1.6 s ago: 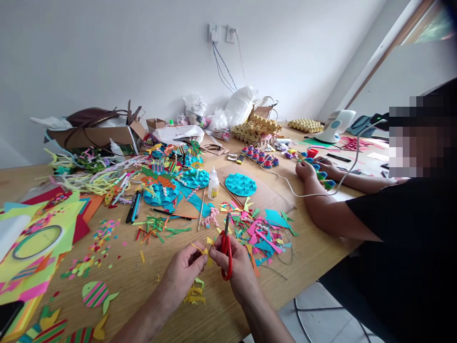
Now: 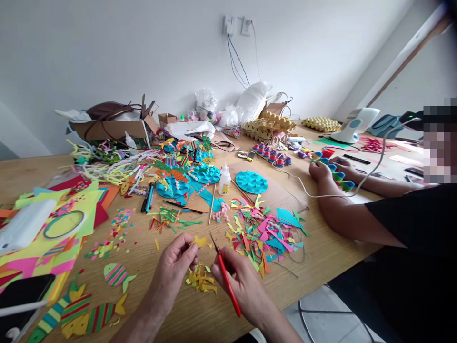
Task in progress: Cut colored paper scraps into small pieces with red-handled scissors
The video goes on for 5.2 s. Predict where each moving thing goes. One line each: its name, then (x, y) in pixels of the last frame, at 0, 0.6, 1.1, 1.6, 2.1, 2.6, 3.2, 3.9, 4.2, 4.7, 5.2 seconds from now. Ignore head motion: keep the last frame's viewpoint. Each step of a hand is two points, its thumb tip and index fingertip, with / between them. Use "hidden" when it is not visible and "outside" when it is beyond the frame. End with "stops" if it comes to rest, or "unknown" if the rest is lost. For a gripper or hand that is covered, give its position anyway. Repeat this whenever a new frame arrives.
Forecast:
red-handled scissors: (224, 272) (237, 285) (238, 282) (252, 279) (218, 251) (207, 280) (205, 284) (207, 284) (208, 282) (206, 286) (209, 289)
yellow paper scrap: (200, 242) (227, 246) (226, 247) (212, 248) (202, 257) (189, 246) (192, 249) (188, 252) (188, 252) (189, 252) (190, 256)
left hand: (201, 246)/(198, 254) (226, 248)/(224, 258) (228, 250)/(225, 260) (215, 252)/(213, 255) (206, 262)/(205, 266) (189, 249)/(190, 255) (195, 255)/(196, 260) (190, 256)/(190, 257) (185, 251)/(185, 249) (192, 258)/(190, 271) (189, 265)/(189, 276)
right hand: (208, 266)/(222, 275) (222, 271)/(235, 287) (224, 269)/(237, 285) (234, 269)/(243, 280) (205, 256)/(211, 254) (195, 271)/(205, 279) (188, 276)/(204, 285) (191, 283)/(215, 292) (192, 280)/(215, 290) (192, 287)/(211, 293) (192, 287)/(214, 294)

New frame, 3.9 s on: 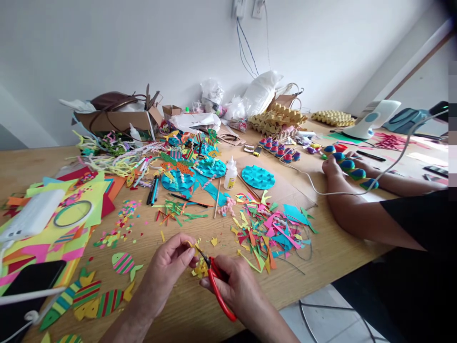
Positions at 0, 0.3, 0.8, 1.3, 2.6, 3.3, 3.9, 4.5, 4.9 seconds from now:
red-handled scissors: (214, 277) (215, 276) (213, 279) (215, 282) (218, 282) (218, 256) (215, 253) (217, 251) (215, 274)
yellow paper scrap: (195, 246) (195, 246) (196, 246) (196, 249) (193, 253) (202, 258) (202, 257) (200, 253) (195, 245)
left hand: (197, 249)/(197, 250) (192, 245)/(192, 242) (199, 252)/(197, 264) (196, 258)/(196, 268) (192, 252)/(192, 258) (201, 258)/(199, 267) (201, 260)/(201, 272) (201, 255)/(200, 264) (194, 249)/(194, 259)
right hand: (198, 276)/(222, 285) (199, 273)/(222, 283) (199, 280)/(217, 286) (199, 280)/(221, 287) (203, 283)/(221, 289) (205, 260)/(209, 258) (208, 257)/(209, 259) (204, 252)/(207, 252) (200, 269)/(214, 275)

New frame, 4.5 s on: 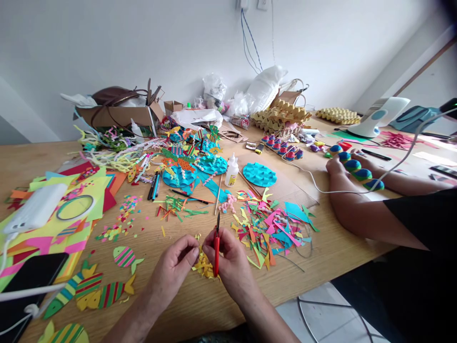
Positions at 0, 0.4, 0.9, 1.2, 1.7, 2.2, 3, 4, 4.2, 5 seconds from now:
red-handled scissors: (217, 247) (215, 269) (209, 273) (211, 273) (211, 273) (211, 274) (210, 275) (212, 276) stops
left hand: (200, 250)/(199, 259) (194, 244)/(194, 254) (196, 248)/(196, 257) (197, 247)/(197, 258) (194, 249)/(194, 257) (190, 247)/(191, 253) (194, 249)/(194, 260) (190, 250)/(190, 258) (189, 249)/(190, 257) (192, 253)/(191, 264)
right hand: (204, 247)/(207, 247) (199, 263)/(213, 270) (195, 270)/(214, 275) (196, 268)/(218, 275) (197, 269)/(219, 276) (197, 271)/(219, 278) (196, 271)/(216, 280) (198, 274)/(220, 280) (198, 274)/(220, 280) (199, 279)/(219, 282)

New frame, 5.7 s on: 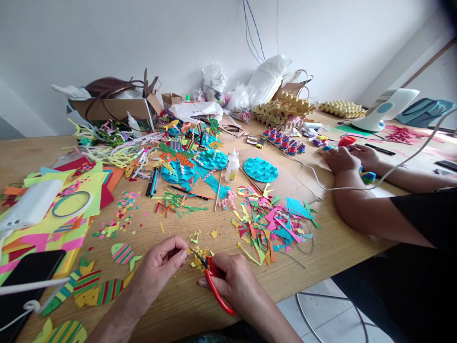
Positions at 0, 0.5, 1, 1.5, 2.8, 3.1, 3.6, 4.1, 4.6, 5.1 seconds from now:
red-handled scissors: (212, 277) (212, 278) (218, 276) (227, 267) (212, 231) (212, 231) (225, 234) (226, 238) (221, 240) (220, 264)
yellow paper scrap: (189, 250) (185, 252) (160, 238) (114, 225) hidden hidden hidden hidden hidden hidden
small yellow paper offcut: (214, 233) (214, 233) (214, 233) (214, 233) hidden hidden (209, 242) (208, 244) (205, 244) (197, 236)
left hand: (186, 251)/(185, 263) (183, 251)/(181, 263) (158, 240)/(157, 246) (111, 228)/(109, 236) (184, 255)/(187, 266) (189, 255)/(191, 267) (205, 243)/(208, 245) (207, 244)/(205, 252) (205, 245)/(204, 253) (197, 241)/(196, 251)
right hand: (198, 279)/(219, 282) (199, 283)/(216, 287) (207, 276)/(220, 284) (217, 266)/(230, 274) (218, 234)/(212, 229) (218, 233)/(213, 232) (210, 242)/(216, 237) (211, 242)/(217, 240) (209, 242)/(214, 243) (206, 257)/(217, 262)

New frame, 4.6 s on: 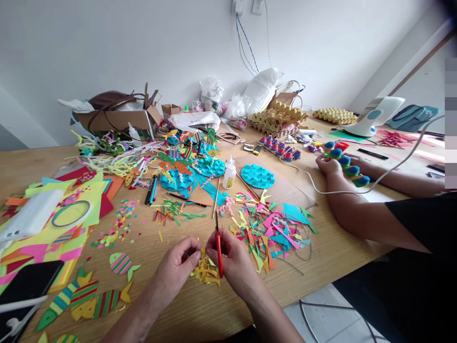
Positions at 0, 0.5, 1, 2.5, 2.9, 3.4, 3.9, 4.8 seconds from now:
red-handled scissors: (218, 247) (217, 271) (210, 280) (211, 278) (210, 281) (211, 283) (211, 285) (205, 258)
small yellow paper offcut: (203, 252) (195, 243) (195, 244) (192, 246) (193, 248) (193, 253) (190, 254) (196, 262)
left hand: (203, 252)/(202, 260) (195, 248)/(194, 258) (194, 252)/(194, 262) (188, 250)/(190, 252) (190, 253)/(190, 263) (191, 258)/(190, 268) (188, 257)/(187, 266) (193, 267)/(196, 277)
right hand: (206, 249)/(211, 250) (203, 264)/(214, 270) (195, 277)/(214, 282) (195, 277)/(218, 284) (193, 281)/(216, 286) (195, 283)/(217, 287) (195, 283)/(219, 289) (199, 263)/(202, 263)

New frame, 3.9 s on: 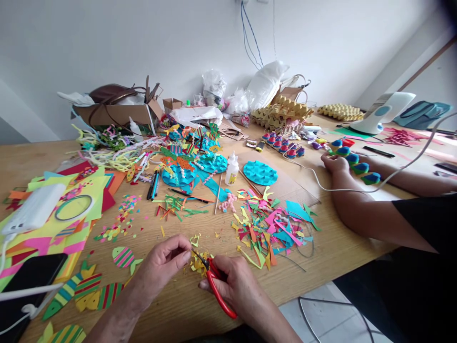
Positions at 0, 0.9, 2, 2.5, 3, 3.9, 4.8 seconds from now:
red-handled scissors: (214, 280) (207, 254) (209, 276) stops
small yellow paper offcut: (193, 250) (199, 257) (192, 241) (195, 243) (194, 245) stops
left hand: (191, 253)/(190, 261) (196, 262)/(199, 272) (188, 245)/(189, 254) (193, 248)/(194, 258) (191, 250)/(191, 261) (190, 249)/(191, 259) (191, 248)/(192, 257)
right hand: (197, 278)/(221, 284) (201, 258)/(204, 259) (198, 277)/(213, 281) (194, 275)/(213, 278) (193, 272)/(216, 277) (195, 278)/(214, 283) (192, 273)/(216, 280)

